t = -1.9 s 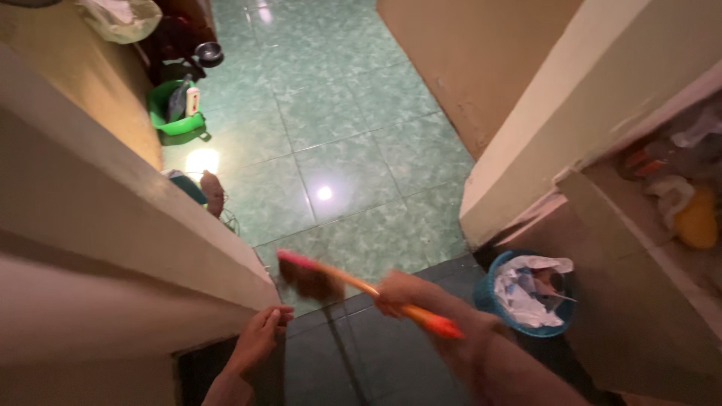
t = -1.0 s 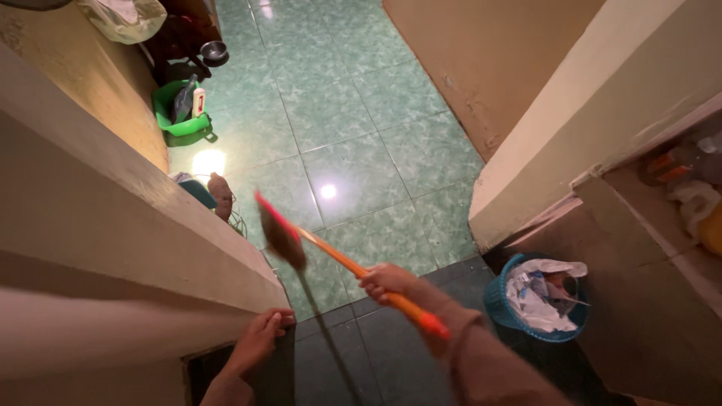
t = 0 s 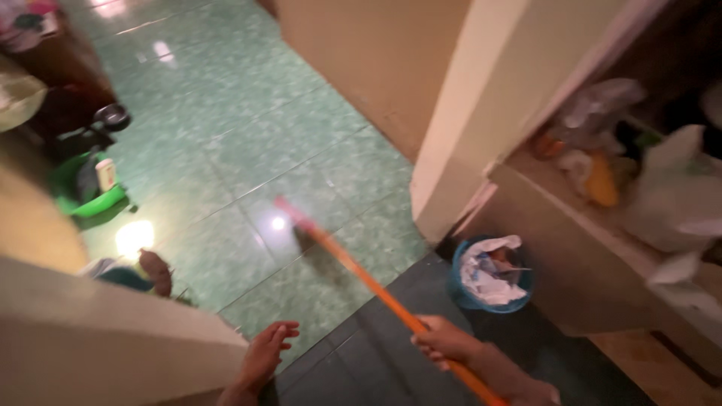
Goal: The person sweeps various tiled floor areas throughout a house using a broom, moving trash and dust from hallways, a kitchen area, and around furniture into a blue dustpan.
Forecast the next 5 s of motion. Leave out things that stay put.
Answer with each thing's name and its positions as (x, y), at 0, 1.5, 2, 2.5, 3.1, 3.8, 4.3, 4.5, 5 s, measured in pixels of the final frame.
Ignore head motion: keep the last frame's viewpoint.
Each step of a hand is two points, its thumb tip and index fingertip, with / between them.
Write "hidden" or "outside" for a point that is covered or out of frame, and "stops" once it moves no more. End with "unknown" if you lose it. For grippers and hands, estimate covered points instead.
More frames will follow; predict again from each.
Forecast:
orange-handled broom with pink head: (363, 276) (418, 279) (421, 273) (433, 280) (427, 292) (428, 315) (521, 348) (521, 313) (476, 319)
blue trash basket with white liner: (493, 274) (493, 274) (497, 269) (507, 290) (530, 319) (551, 336) stops
left hand: (285, 327)/(296, 325) (457, 329)/(459, 326) (468, 326)/(469, 325) (477, 339)/(479, 338) (471, 359)/(476, 359) (451, 386)/(460, 385) (442, 342)/(455, 325) (421, 338)/(435, 329) (371, 325)/(384, 317)
right hand: (417, 336)/(412, 321) (504, 341)/(496, 338) (518, 311)/(512, 309) (529, 334)/(529, 332) (537, 368)/(533, 366) outside outside (526, 384)/(525, 381) (492, 379)/(490, 373)

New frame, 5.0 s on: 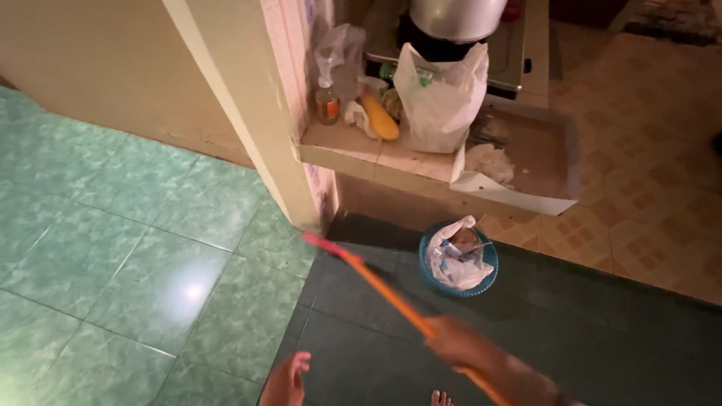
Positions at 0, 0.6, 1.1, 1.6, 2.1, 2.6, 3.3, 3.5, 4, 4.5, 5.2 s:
orange-handled broom with pink head: (388, 294) (371, 300) (376, 307) (277, 237) (224, 287) (252, 339) (141, 388) (139, 379) (56, 375) (89, 271) (147, 217)
left hand: (300, 365)/(310, 348) (274, 353)/(278, 340) (255, 359)/(260, 347) (210, 372)/(217, 356) (178, 387)/(183, 371) outside outside outside outside outside (24, 344)/(29, 334)
right hand: (425, 339)/(422, 333) (389, 322)/(391, 320) (378, 339)/(376, 335) (321, 276)/(318, 272) (272, 289)/(262, 298) (254, 363)/(260, 365) (227, 351)/(223, 358) (193, 352)/(201, 351) (142, 337)/(134, 344) (152, 273)/(149, 274) (181, 231)/(181, 229)

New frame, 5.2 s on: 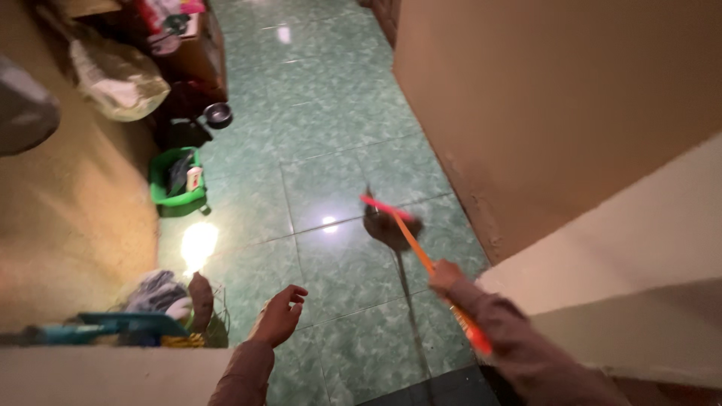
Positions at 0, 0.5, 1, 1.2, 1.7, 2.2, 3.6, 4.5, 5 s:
orange-handled broom with pink head: (414, 245) (405, 274) (419, 210) (449, 224) (443, 179) (456, 158) (330, 139) (308, 161) (305, 184)
left hand: (299, 304)/(303, 294) (323, 259)/(329, 251) (358, 220)/(365, 216) (381, 211)/(387, 209) (399, 207)/(405, 200) (375, 189)/(380, 183) (273, 184)/(279, 178) (250, 262)/(250, 255) (267, 274)/(264, 270)
right hand: (429, 282)/(428, 277) (459, 289)/(451, 287) (460, 264)/(457, 255) (510, 247)/(516, 257) (466, 231)/(466, 224) (486, 169)/(480, 170) (373, 159)/(368, 158) (343, 168)/(338, 170) (331, 168)/(327, 171)

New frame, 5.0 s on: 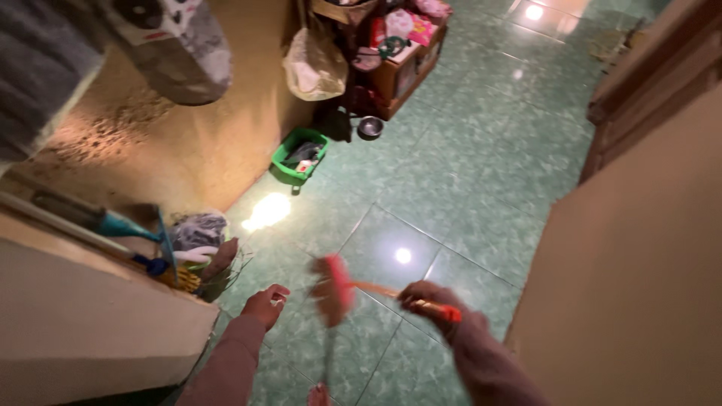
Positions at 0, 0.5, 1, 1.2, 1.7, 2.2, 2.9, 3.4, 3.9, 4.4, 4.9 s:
orange-handled broom with pink head: (372, 289) (358, 257) (276, 257) (320, 220) (289, 165) (337, 181) (364, 164) (325, 186) (369, 148) (323, 184) (386, 170)
left hand: (281, 304)/(284, 297) (217, 303)/(222, 304) (225, 285)/(228, 278) (234, 282)/(236, 274) (267, 234)/(269, 227) (269, 230)/(271, 223) (273, 220)/(275, 213) (273, 217)/(277, 211) (277, 210)/(280, 208) (278, 212)/(282, 210) (263, 218)/(266, 212)
right hand: (407, 302)/(402, 298) (401, 288)/(396, 287) (318, 262)/(312, 264) (363, 231)/(356, 233) (317, 191)/(324, 196) (352, 209)/(358, 211) (392, 171)/(388, 179) (383, 203)/(373, 207) (379, 167)/(379, 170) (378, 207)/(370, 211) (383, 202)/(385, 207)

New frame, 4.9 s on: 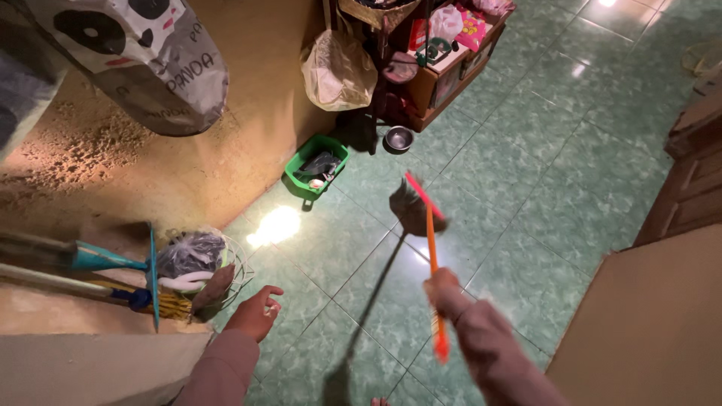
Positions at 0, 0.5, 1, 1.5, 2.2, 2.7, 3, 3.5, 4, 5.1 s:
orange-handled broom with pink head: (432, 242) (356, 338) (462, 260) (442, 387) (445, 318) (513, 339) (485, 288) outside (518, 290) (550, 338)
left hand: (277, 308)/(282, 296) (300, 333)/(305, 321) (305, 304)/(308, 294) (325, 293)/(327, 284) (352, 281)/(359, 273) (359, 285)/(363, 277) (357, 290)/(363, 284) (371, 304)/(367, 317) (425, 241)/(398, 265) (533, 269)/(514, 291)
right hand: (423, 284)/(425, 287) (436, 380)/(423, 368) (457, 300)/(457, 298) outside/(514, 402) (483, 382)/(482, 380) (520, 389)/(514, 369) (479, 357)/(479, 349) outside (506, 359)/(506, 351) outside

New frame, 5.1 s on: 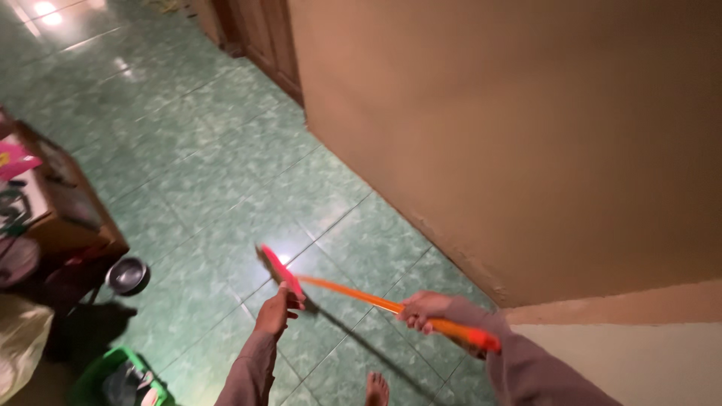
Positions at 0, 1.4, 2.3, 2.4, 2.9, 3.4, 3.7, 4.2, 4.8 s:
orange-handled broom with pink head: (344, 290) (383, 211) (379, 229) (336, 199) (336, 157) (306, 179) (276, 125) (264, 154) (306, 157)
left hand: (285, 284)/(304, 301) (298, 200)/(311, 199) (287, 200)/(296, 202) (282, 204)/(291, 206) (259, 196)/(269, 197) (242, 201)/(251, 202) (235, 199)/(243, 199) (232, 199)/(241, 199) (212, 199)/(222, 199)
right hand: (400, 317)/(399, 317) (370, 253)/(374, 257) (366, 252)/(364, 255) (334, 222)/(332, 221) (354, 189)/(357, 196) (295, 193)/(298, 196) (304, 159)/(307, 165) (254, 168)/(255, 181) (320, 194)/(320, 195)

